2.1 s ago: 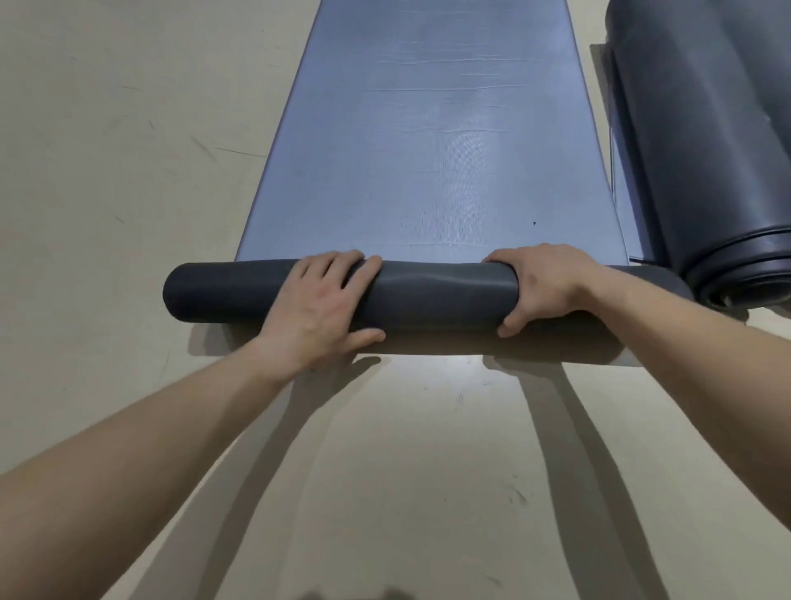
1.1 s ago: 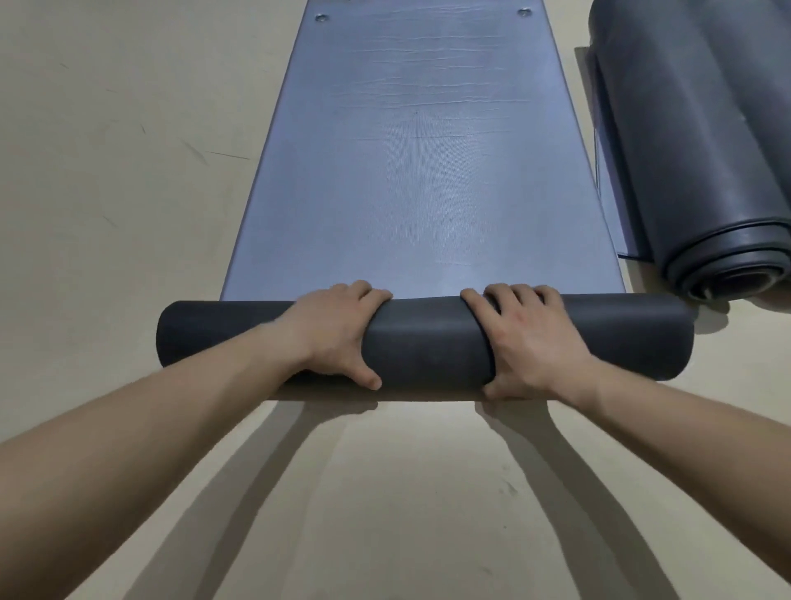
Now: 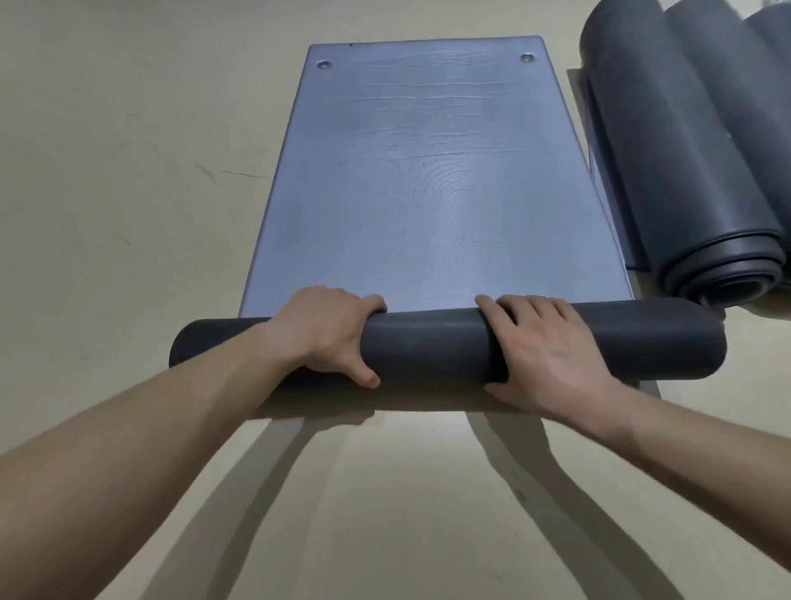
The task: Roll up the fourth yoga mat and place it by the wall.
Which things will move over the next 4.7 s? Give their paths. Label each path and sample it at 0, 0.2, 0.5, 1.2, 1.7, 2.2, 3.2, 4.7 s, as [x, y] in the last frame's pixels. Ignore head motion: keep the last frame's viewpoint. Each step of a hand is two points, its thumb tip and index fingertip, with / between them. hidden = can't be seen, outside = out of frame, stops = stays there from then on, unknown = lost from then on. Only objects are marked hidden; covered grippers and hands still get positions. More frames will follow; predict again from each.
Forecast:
black and blue yoga mat: [439, 309] [437, 306] [438, 286] [433, 302] [437, 292] [437, 261] [440, 294] [436, 276]
left hand: [382, 381]/[383, 317] [386, 367]/[385, 301] [388, 371]/[380, 276] [369, 371]/[380, 301] [392, 369]/[390, 278] [390, 326]/[381, 235] [398, 355]/[409, 261] [402, 333]/[397, 236]
right hand: [491, 394]/[484, 298] [489, 386]/[488, 292] [473, 355]/[469, 266] [463, 366]/[457, 300] [478, 366]/[462, 274] [465, 325]/[461, 246] [477, 367]/[474, 272] [477, 344]/[469, 247]

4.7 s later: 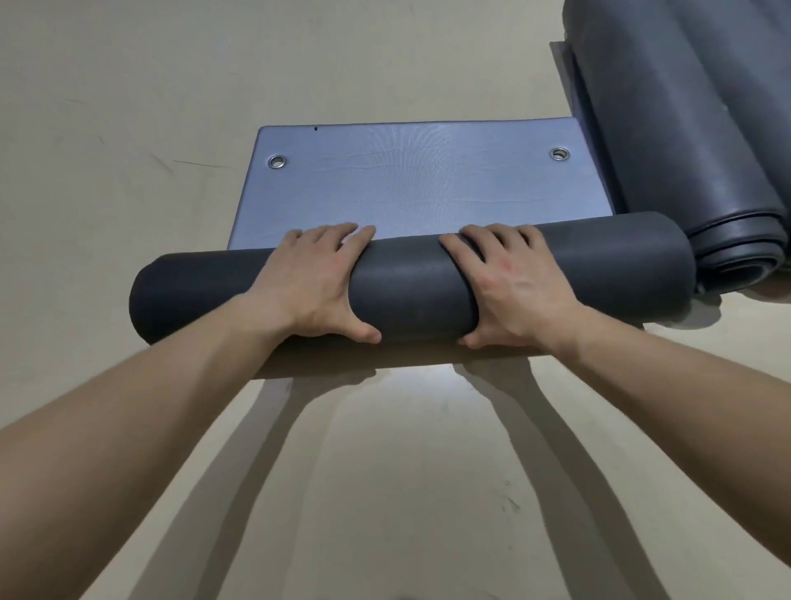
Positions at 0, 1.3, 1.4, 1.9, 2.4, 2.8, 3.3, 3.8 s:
black and blue yoga mat: [414, 272] [415, 269] [413, 294] [360, 347] [445, 371] [371, 345] [368, 367] [404, 348]
left hand: [379, 337]/[369, 229] [365, 316]/[365, 232] [360, 336]/[360, 266] [391, 371]/[338, 333] [463, 392]/[420, 439] [272, 355]/[292, 227] [327, 415]/[335, 286] [430, 406]/[432, 288]
right hand: [461, 345]/[449, 239] [468, 330]/[444, 216] [476, 336]/[431, 226] [481, 312]/[433, 235] [393, 328]/[416, 275] [329, 361]/[320, 253] [383, 405]/[377, 299] [613, 313]/[658, 290]

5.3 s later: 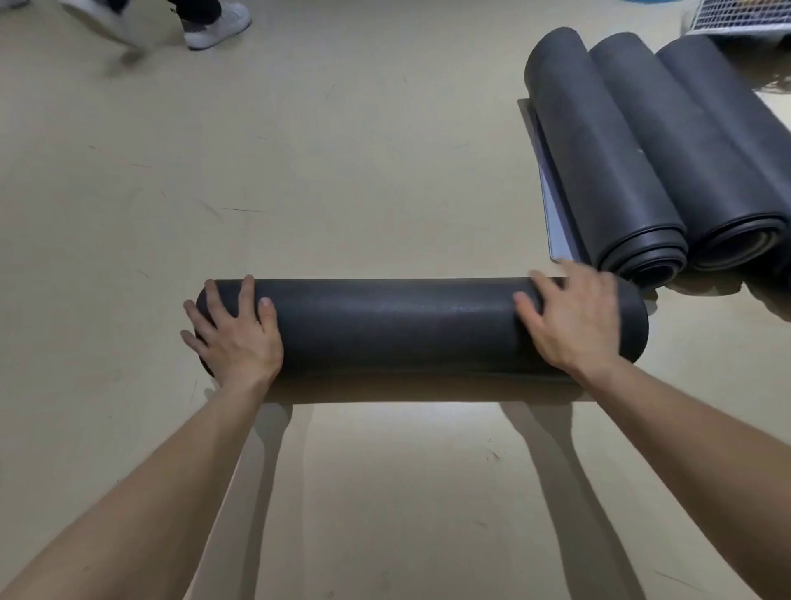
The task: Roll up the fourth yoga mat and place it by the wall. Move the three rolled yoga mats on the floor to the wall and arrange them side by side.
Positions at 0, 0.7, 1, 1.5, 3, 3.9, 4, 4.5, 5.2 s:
black and blue yoga mat: [420, 327] [371, 361] [372, 360] outside hidden hidden hidden hidden hidden
left hand: [263, 300]/[243, 281] [303, 315]/[319, 359] [360, 324]/[350, 340] [700, 162]/[506, 193] unknown
right hand: [517, 287]/[539, 265] [361, 365]/[394, 328] [355, 379]/[388, 330] [697, 248]/[708, 183] unknown

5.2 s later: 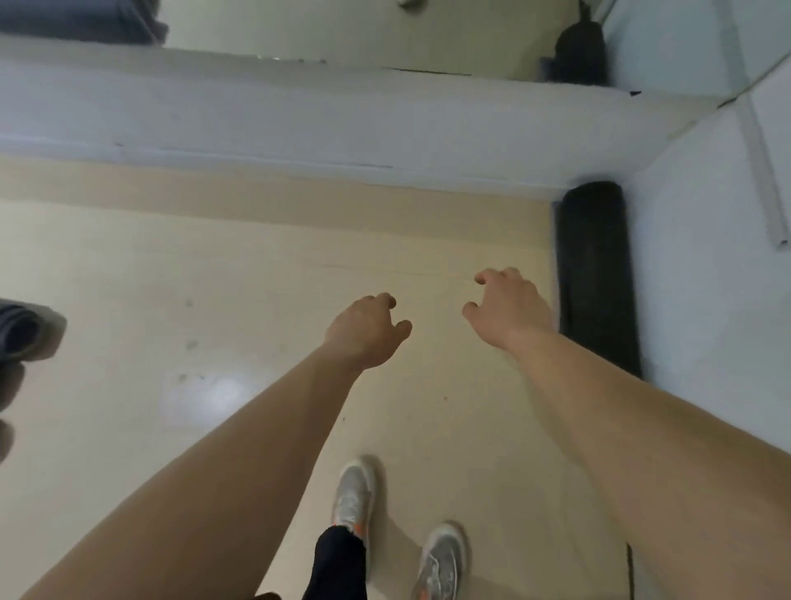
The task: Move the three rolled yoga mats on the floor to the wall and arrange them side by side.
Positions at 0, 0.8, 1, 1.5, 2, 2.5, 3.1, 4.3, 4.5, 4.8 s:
rolled dark gray yoga mat: [4, 439] [4, 439] [4, 439] [4, 439] [4, 439] outside [8, 371] outside outside outside
left hand: [407, 318]/[390, 297] outside outside outside outside outside outside outside outside outside
right hand: [469, 304]/[479, 278] outside outside outside outside outside outside outside outside outside

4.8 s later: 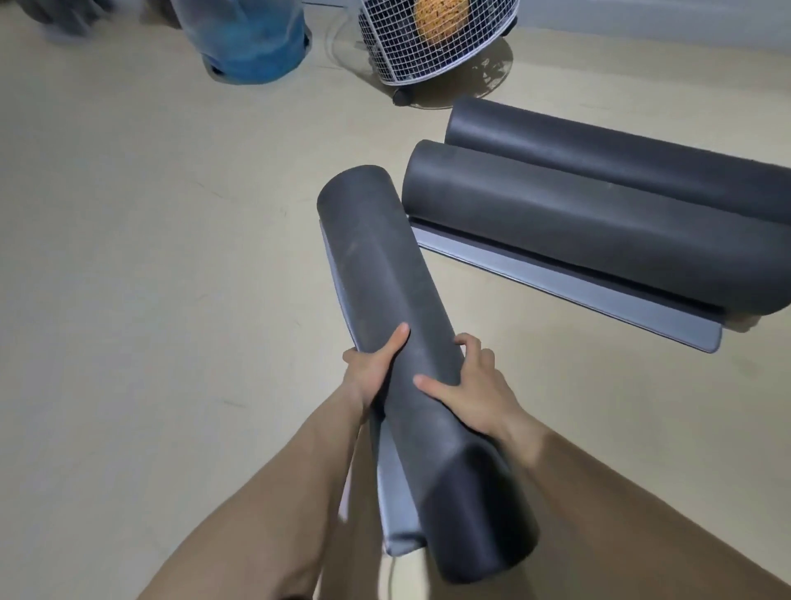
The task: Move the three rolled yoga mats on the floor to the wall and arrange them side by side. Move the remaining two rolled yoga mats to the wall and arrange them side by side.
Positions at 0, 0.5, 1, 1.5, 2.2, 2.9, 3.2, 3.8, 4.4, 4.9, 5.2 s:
rolled dark gray yoga mat: [414, 359] [388, 323] [738, 147] hidden hidden outside outside outside outside outside outside
left hand: [410, 323]/[374, 353] [405, 306]/[350, 327] outside/[654, 131] unknown
right hand: [409, 388]/[457, 337] [379, 367]/[428, 322] outside unknown

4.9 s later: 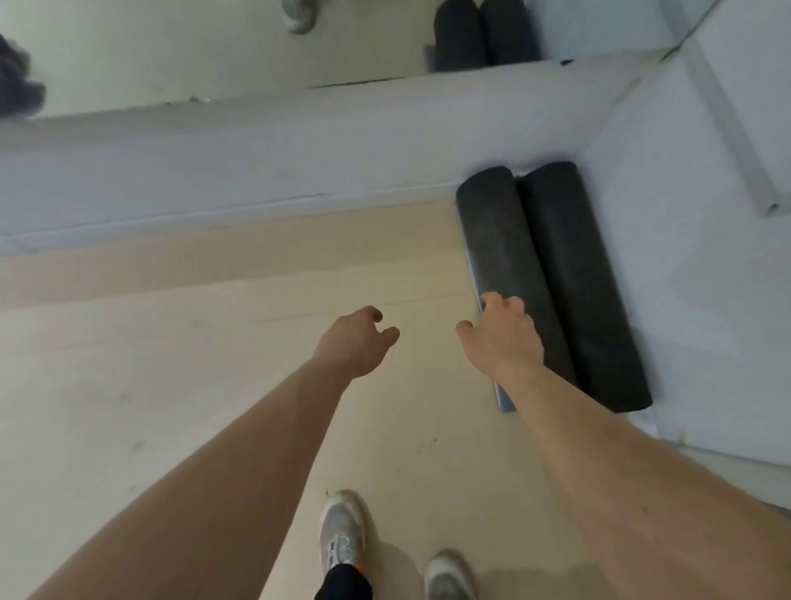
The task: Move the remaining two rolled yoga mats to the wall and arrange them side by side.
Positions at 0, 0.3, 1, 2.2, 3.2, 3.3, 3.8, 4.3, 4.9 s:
left hand: [394, 327]/[377, 315] [239, 385]/[218, 349] outside outside outside outside outside outside outside
right hand: [465, 319]/[485, 301] [310, 363]/[329, 327] outside outside outside outside outside outside outside

